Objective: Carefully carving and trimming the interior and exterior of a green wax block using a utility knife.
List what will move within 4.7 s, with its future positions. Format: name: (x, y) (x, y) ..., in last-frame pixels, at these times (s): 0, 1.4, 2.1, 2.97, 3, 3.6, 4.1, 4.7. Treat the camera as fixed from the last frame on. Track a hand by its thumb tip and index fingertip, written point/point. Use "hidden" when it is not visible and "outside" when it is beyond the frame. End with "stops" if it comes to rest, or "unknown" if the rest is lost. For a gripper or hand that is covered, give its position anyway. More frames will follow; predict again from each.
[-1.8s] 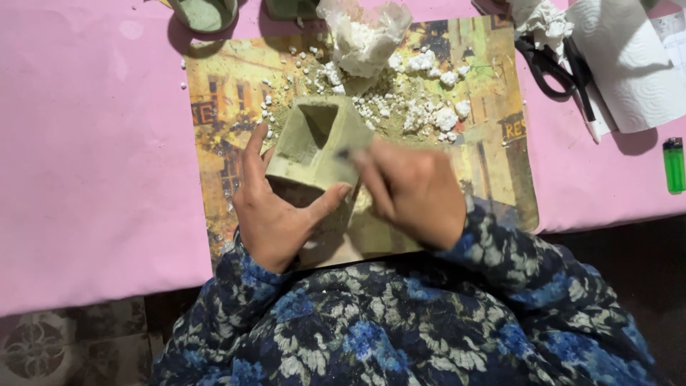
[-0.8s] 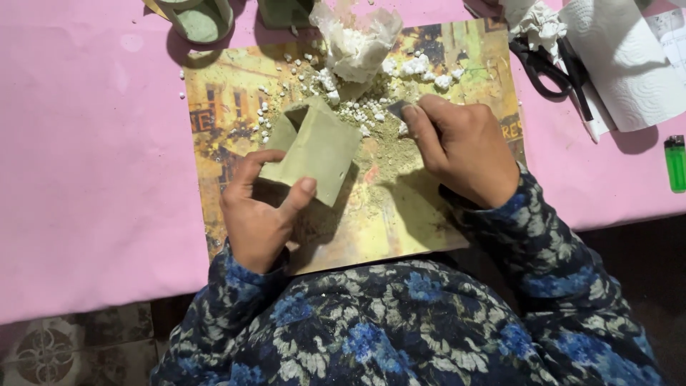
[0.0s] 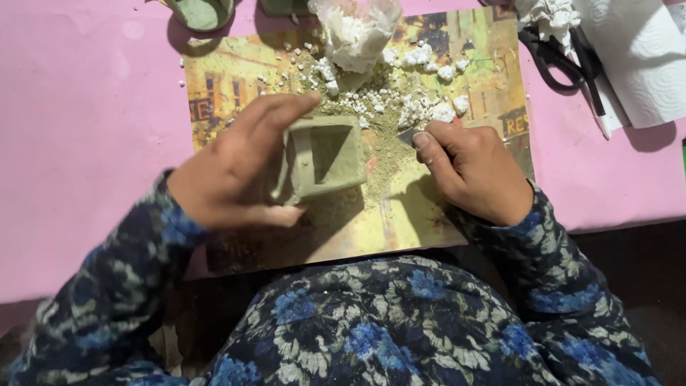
green wax block: (322, 159) (317, 119) (321, 120) (318, 113) stops
red-handled utility knife: (456, 159) (461, 177) (448, 129) (444, 104) (444, 105) (440, 100) (436, 109) (438, 97)
left hand: (299, 214)/(314, 93) (278, 143)/(355, 68) (273, 139)/(356, 69) (291, 150)/(355, 63) (293, 151)/(357, 63) (291, 152)/(348, 63) (290, 148)/(346, 62) (290, 149)/(352, 66)
right hand: (423, 137)/(428, 151) (429, 162)/(438, 166) (391, 131)/(407, 130) (374, 103)/(399, 103) (373, 104)/(398, 104) (367, 102)/(402, 104) (368, 106)/(398, 108) (371, 99)/(390, 102)

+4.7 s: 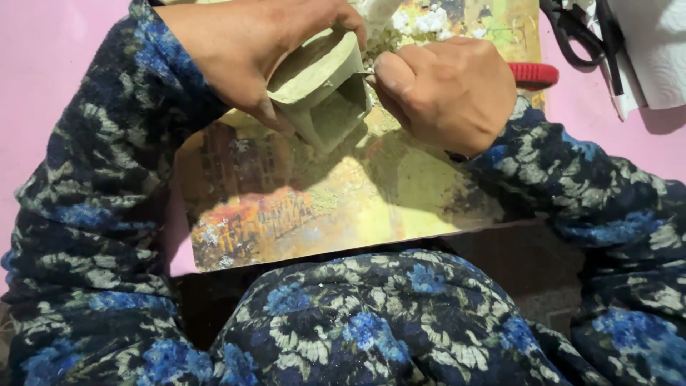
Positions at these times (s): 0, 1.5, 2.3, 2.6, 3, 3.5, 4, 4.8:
green wax block: (322, 90) (319, 86) (318, 88) (321, 91) (322, 91) (322, 90) (306, 70) (301, 70)
red-handled utility knife: (459, 74) (447, 101) (444, 97) (455, 82) (472, 72) (479, 80) (477, 103) (416, 34)
left hand: (289, 131)/(362, 35) (289, 132)/(358, 33) (289, 129)/(358, 37) (290, 131)/(362, 37) (291, 131)/(364, 40) (289, 131)/(363, 37) (271, 107)/(337, 17) (276, 111)/(338, 22)
right hand: (382, 76)/(403, 80) (376, 100)/(407, 106) (374, 100)/(406, 105) (377, 85)/(407, 90) (394, 73)/(415, 80) (378, 89)/(406, 86) (408, 92)/(433, 122) (343, 58)/(362, 21)

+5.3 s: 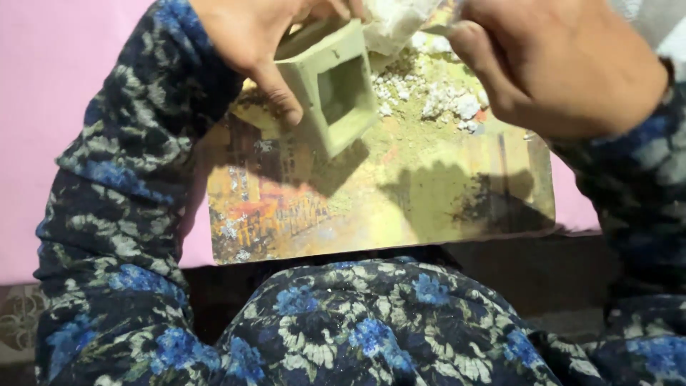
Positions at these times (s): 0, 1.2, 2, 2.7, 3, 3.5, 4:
green wax block: (327, 86) (308, 89) (302, 121) (306, 119) stops
red-handled utility knife: (514, 38) (446, 120) (422, 121) (429, 123) (428, 111) (424, 127) (423, 108)
left hand: (298, 124)/(361, 32) (277, 150)/(324, 35) (296, 162)/(338, 63) (300, 160)/(344, 64) stops
right hand: (456, 52)/(477, 54) (395, 111)/(414, 114) (353, 112)/(384, 113) (359, 135)/(379, 117) (355, 112)/(380, 104) (355, 138)/(375, 118) (352, 108)/(381, 104)

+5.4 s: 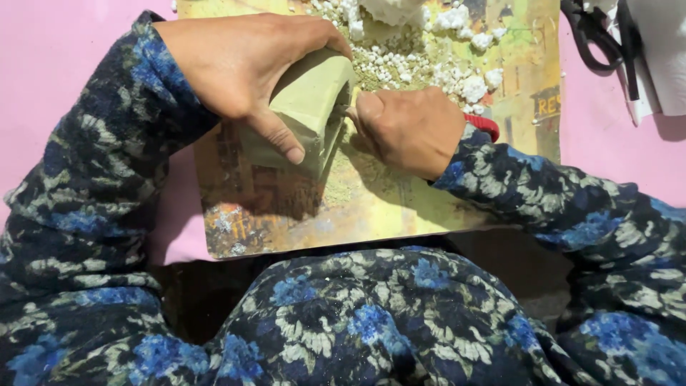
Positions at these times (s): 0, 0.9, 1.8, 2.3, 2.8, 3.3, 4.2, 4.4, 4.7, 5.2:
red-handled utility knife: (420, 118) (426, 111) (422, 115) (427, 111) (423, 123) (432, 103) (413, 119) (412, 121) (412, 128) (417, 124)
right hand: (352, 137)/(374, 116) (356, 122)/(378, 107) (346, 119)/(374, 112) (352, 126)/(376, 109) (353, 130)/(374, 112) (353, 113)/(379, 103) (342, 123)/(370, 110) (338, 120)/(369, 113) (340, 123)/(368, 119) (343, 122)/(371, 118)

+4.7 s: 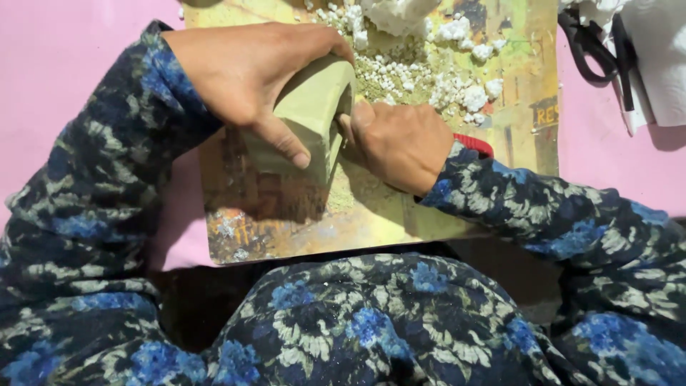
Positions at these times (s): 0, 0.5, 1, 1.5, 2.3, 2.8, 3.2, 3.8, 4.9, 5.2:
green wax block: (308, 118) (310, 116) (311, 115) (308, 116) (307, 113) (310, 120) (310, 120) (313, 123) (378, 45) (351, 119)
red-handled utility knife: (415, 132) (420, 128) (422, 126) (421, 128) (432, 110) (424, 126) (431, 114) (423, 132) (502, 150) (505, 151)
left hand: (301, 156)/(349, 53) (301, 161)/(348, 53) (301, 160)/(349, 55) (299, 158)/(349, 53) (295, 159)/(347, 56) (297, 163)/(351, 61) (296, 163)/(352, 61) (299, 163)/(352, 61) (347, 91)/(405, 78) (320, 166)/(346, 49)
right hand: (343, 125)/(371, 122) (347, 125)/(375, 121) (345, 122)/(375, 121) (357, 124)/(377, 118) (362, 115)/(387, 109) (357, 136)/(382, 122) (355, 116)/(382, 113) (355, 131)/(377, 123) (439, 143)/(460, 158) (446, 135)/(468, 144)

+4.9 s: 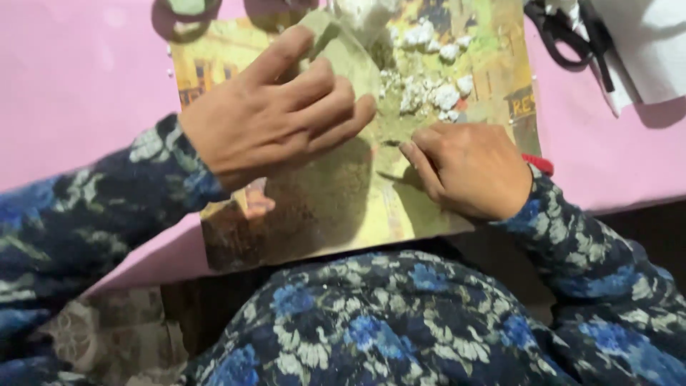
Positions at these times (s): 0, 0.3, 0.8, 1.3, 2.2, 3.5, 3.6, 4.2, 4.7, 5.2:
green wax block: (332, 70) (315, 139) (308, 137) (310, 144) (275, 151) (274, 146) stops
red-handled utility knife: (466, 153) (469, 154) (447, 140) (438, 122) (393, 120) (384, 125) (387, 125) (380, 118) (382, 116) (380, 126)
left hand: (311, 113)/(360, 97) (294, 184)/(299, 78) (297, 179)/(277, 83) (310, 187)/(280, 107) (243, 189)/(295, 97) (240, 172)/(301, 92) stops
right hand: (406, 152)/(430, 164) (410, 145)/(434, 151) (406, 120)/(421, 127) (392, 113)/(418, 123) (337, 132)/(369, 132) (327, 134)/(355, 132) (329, 135)/(358, 133) (321, 127)/(349, 124) (324, 125)/(354, 126) (321, 134)/(350, 133)

